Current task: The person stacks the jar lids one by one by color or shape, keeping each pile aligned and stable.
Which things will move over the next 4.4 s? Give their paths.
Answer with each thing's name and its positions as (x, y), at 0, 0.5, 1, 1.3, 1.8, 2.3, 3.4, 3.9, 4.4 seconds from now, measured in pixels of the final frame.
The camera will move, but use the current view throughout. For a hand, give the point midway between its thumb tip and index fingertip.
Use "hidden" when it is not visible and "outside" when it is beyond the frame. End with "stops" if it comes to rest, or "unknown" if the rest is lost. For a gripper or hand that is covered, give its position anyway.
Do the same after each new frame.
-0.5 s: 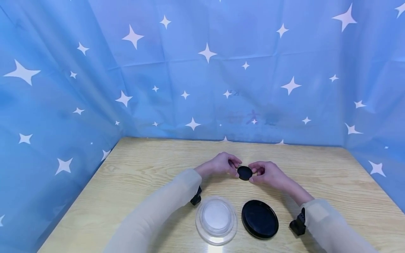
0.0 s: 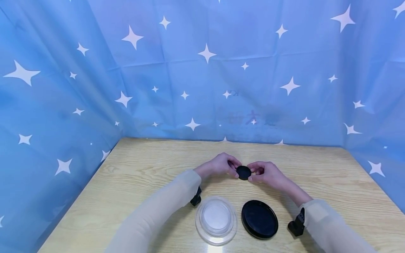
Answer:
small black jar lid: (244, 172) (244, 172) (246, 174) (251, 177) (257, 191) (261, 204) (260, 212) (261, 213) (261, 216)
left hand: (245, 171) (246, 172) (248, 173) (252, 177) (258, 191) (262, 204) (262, 213) (262, 212) unknown
right hand: (253, 173) (253, 173) (257, 175) (261, 177) (267, 191) (272, 204) (273, 214) (273, 214) unknown

